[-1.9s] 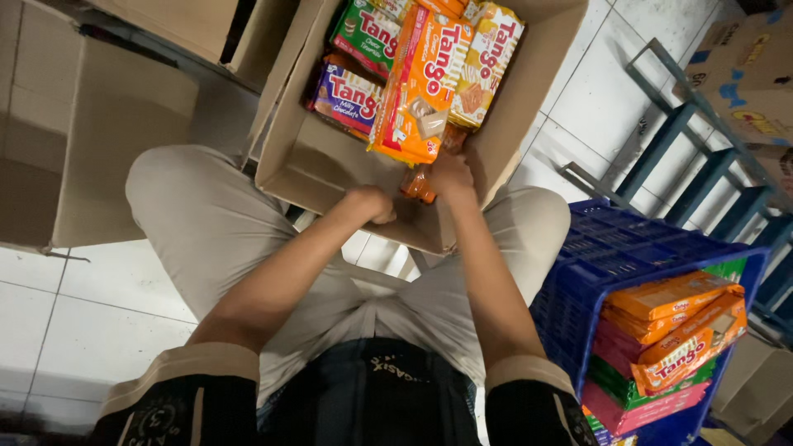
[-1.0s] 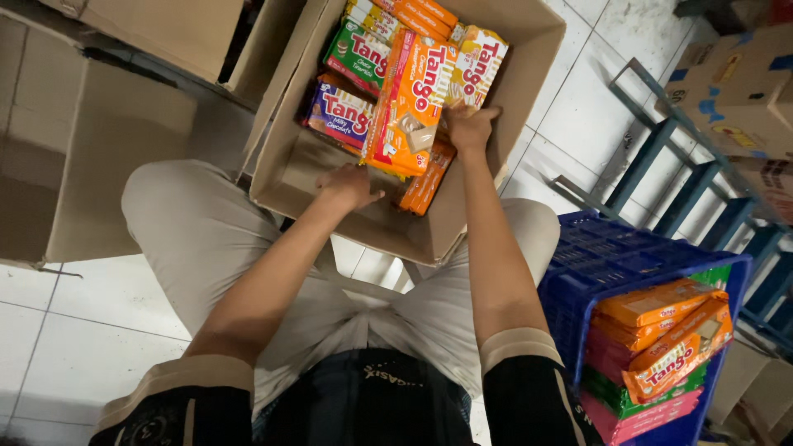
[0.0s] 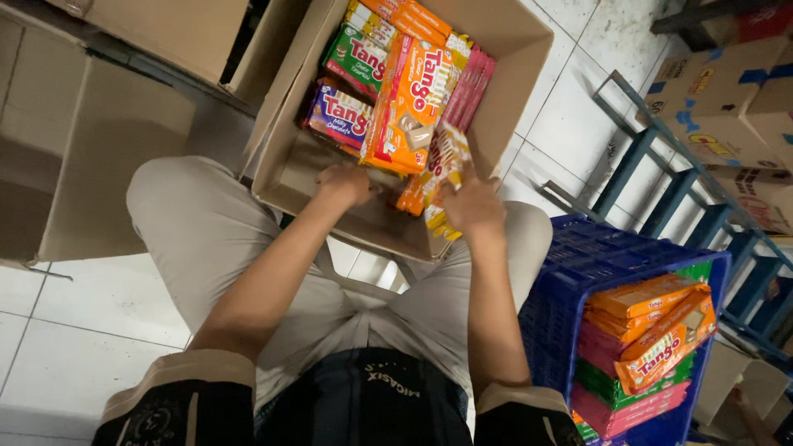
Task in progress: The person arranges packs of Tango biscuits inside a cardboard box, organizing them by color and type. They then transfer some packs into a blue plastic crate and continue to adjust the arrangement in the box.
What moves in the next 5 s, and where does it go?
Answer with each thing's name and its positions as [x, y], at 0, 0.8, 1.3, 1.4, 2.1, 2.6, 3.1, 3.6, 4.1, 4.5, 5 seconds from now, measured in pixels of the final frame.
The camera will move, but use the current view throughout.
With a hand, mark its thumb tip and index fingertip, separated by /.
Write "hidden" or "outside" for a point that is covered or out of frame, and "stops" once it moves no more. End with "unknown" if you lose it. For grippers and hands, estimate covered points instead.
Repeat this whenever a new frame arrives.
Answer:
yellow and white Tango pack bundle: [446, 180] [412, 170] [406, 187] [407, 185] [403, 190] [413, 177] [399, 178] [399, 172] [399, 177] [378, 176] [378, 176]
orange Tango pack bundle: [408, 103] [408, 103] [408, 103] [408, 103] [408, 103] [408, 103] [408, 103] [408, 103] [408, 103] [408, 93] [392, 126]
left hand: [379, 196]/[357, 182] [345, 152]/[330, 121] [345, 143]/[322, 122] [348, 143]/[321, 120] [350, 147]/[331, 132] [350, 149]/[332, 128] [354, 149]/[342, 140] [349, 156]/[341, 140] [355, 172]/[347, 139] [390, 131]/[388, 103] [313, 84]/[326, 78]
right hand: [448, 189]/[469, 171] [396, 196]/[427, 171] [375, 222]/[417, 177] [377, 219]/[420, 174] [398, 208]/[424, 178] [387, 204]/[428, 177] [374, 193]/[406, 177] [390, 187]/[406, 185] [365, 175]/[408, 163] [389, 110]/[407, 116] [398, 178]/[434, 131]

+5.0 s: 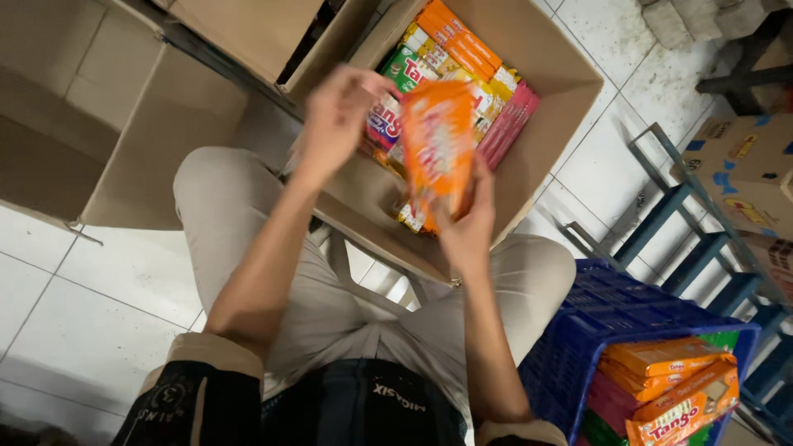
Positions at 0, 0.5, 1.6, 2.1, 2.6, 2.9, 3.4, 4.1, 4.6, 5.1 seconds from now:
orange Tango pack bundle: [439, 151] [351, 180] hidden [366, 170] stops
yellow and white Tango pack bundle: [481, 108] [481, 108] [481, 108] [481, 108] [442, 135] [418, 173] [331, 194] [333, 200] stops
left hand: [368, 102]/[382, 98] [344, 91]/[345, 93] [385, 143]/[376, 126] [419, 163]/[411, 141] [414, 174]/[413, 158] [382, 133]/[380, 128] [348, 88]/[351, 94] [361, 98]/[361, 96] [371, 111]/[368, 105] [380, 115]/[378, 105]
right hand: [435, 201]/[475, 161] [380, 222]/[367, 168] [368, 210]/[362, 184] [398, 217]/[399, 214] [437, 153]/[449, 151] [427, 214]/[457, 178] [363, 222]/[361, 176] [368, 236]/[353, 192] [356, 232]/[346, 193] [352, 227]/[342, 200]

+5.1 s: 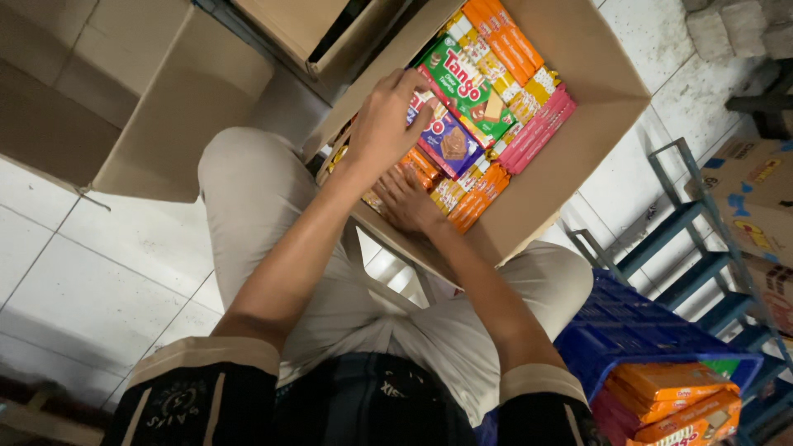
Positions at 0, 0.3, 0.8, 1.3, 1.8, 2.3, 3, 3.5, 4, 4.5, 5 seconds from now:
yellow and white Tango pack bundle: [369, 195] [368, 194] [397, 185] stops
green Tango pack bundle: [466, 88] [466, 88] [466, 88] [475, 82] [496, 91] [526, 217] [529, 261] [545, 283] [514, 259] [494, 250] [493, 243]
left hand: [433, 108]/[432, 97] [433, 111]/[427, 101] [434, 117]/[424, 98] [437, 118]/[427, 101] [435, 125]/[425, 100] [469, 237]/[501, 185] [440, 219]/[451, 214] [482, 222]/[502, 219] [465, 224]/[505, 219] [487, 213]/[510, 219] [491, 209]/[512, 218]
right hand: [376, 216]/[368, 186] [367, 210]/[368, 190] [431, 166]/[431, 172] [466, 124]/[500, 105] [488, 128]/[520, 101] [512, 250]/[540, 210] [526, 300]/[534, 253] [521, 316]/[529, 276] [487, 275]/[487, 253] [475, 257]/[470, 251] [478, 259]/[476, 241]

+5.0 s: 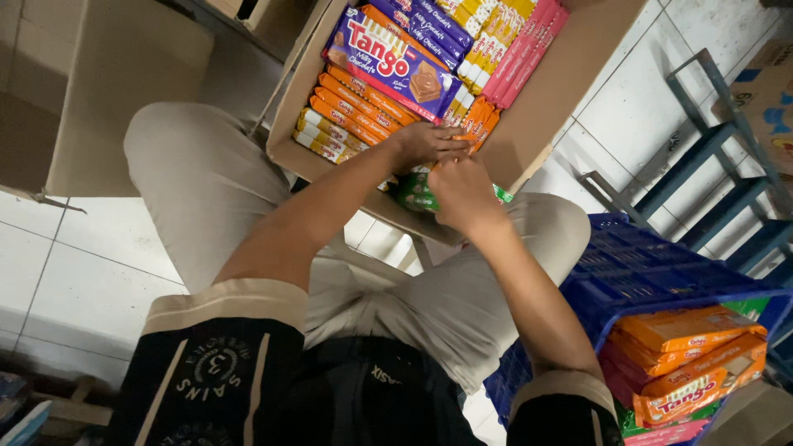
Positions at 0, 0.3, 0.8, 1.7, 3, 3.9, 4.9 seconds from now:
green Tango pack bundle: [446, 196] [449, 193] [447, 187] [464, 210] [441, 198] [421, 200] [414, 202]
left hand: [459, 158]/[483, 165] [444, 165]/[479, 168] [434, 167]/[478, 167] [439, 175]/[481, 152] [429, 162]/[474, 157] [437, 139]/[479, 148] [448, 157]/[463, 145]
right hand: [450, 216]/[445, 196] [455, 215]/[455, 189] [470, 226]/[465, 151] [475, 253]/[492, 185] [461, 234]/[450, 182] [427, 241]/[433, 181] [400, 213]/[424, 182]

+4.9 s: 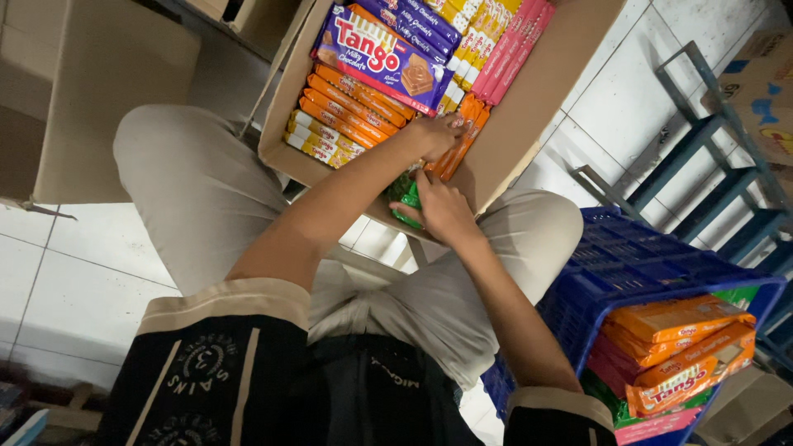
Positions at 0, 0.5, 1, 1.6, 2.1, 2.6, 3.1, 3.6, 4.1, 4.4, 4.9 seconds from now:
purple Tango pack bundle: [382, 58] [382, 58] [380, 55] [422, 91] outside outside outside outside stops
single orange Tango pack: [691, 370] [691, 370] [691, 370] [691, 370] [691, 370] [691, 370] [691, 370] [691, 370] [691, 370] [698, 357] outside
left hand: [441, 156]/[456, 143] [439, 153]/[442, 152] [386, 101]/[418, 31] [412, 120]/[451, 84] [385, 111]/[404, 5] [388, 104]/[389, 32] [388, 112]/[390, 47] [393, 127]/[410, 89] [393, 133]/[397, 94] [406, 154]/[406, 127] [421, 158]/[431, 139]
right hand: [394, 214]/[417, 182] [393, 211]/[413, 177] [500, 164]/[501, 155] [438, 126]/[455, 81] outside outside outside [568, 185]/[648, 163] [670, 404]/[725, 438] [660, 390]/[718, 405] outside

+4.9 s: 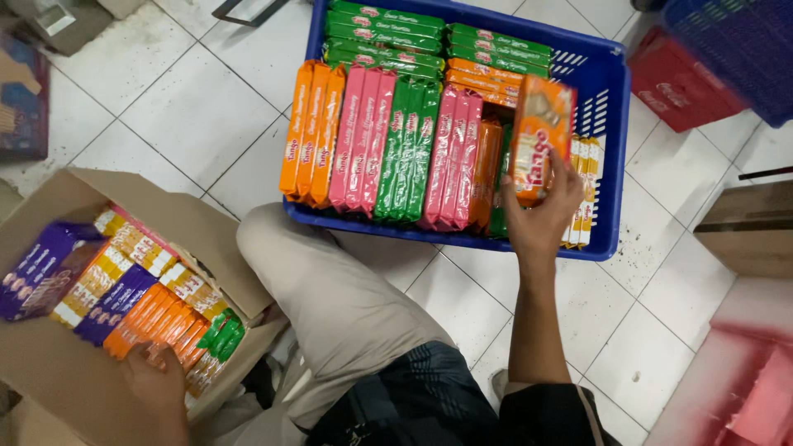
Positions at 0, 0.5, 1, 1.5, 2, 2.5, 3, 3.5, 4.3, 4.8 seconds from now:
single orange Tango pack: [543, 139] [515, 155] stops
pink Tango pack bundle: [452, 157] [452, 157] [460, 158] [440, 152] [111, 338] [100, 348] [121, 331] [154, 336] [168, 321] [168, 321]
left hand: [164, 349]/[147, 342] [167, 347]/[152, 346] [155, 351]/[137, 349] [180, 334]/[164, 314] [125, 357]/[82, 325] [81, 385]/[85, 368] [89, 361]/[97, 364] [148, 364]/[159, 368] [180, 353]/[144, 338] [171, 374]/[150, 368]
right hand: [507, 185]/[552, 155] [483, 192]/[523, 164] [444, 210]/[489, 156] [432, 284]/[492, 163] [133, 435]/[88, 350] [117, 353]/[127, 324] [131, 311]/[127, 290] [159, 325]/[145, 308] [404, 191]/[449, 144] [415, 188]/[448, 174]

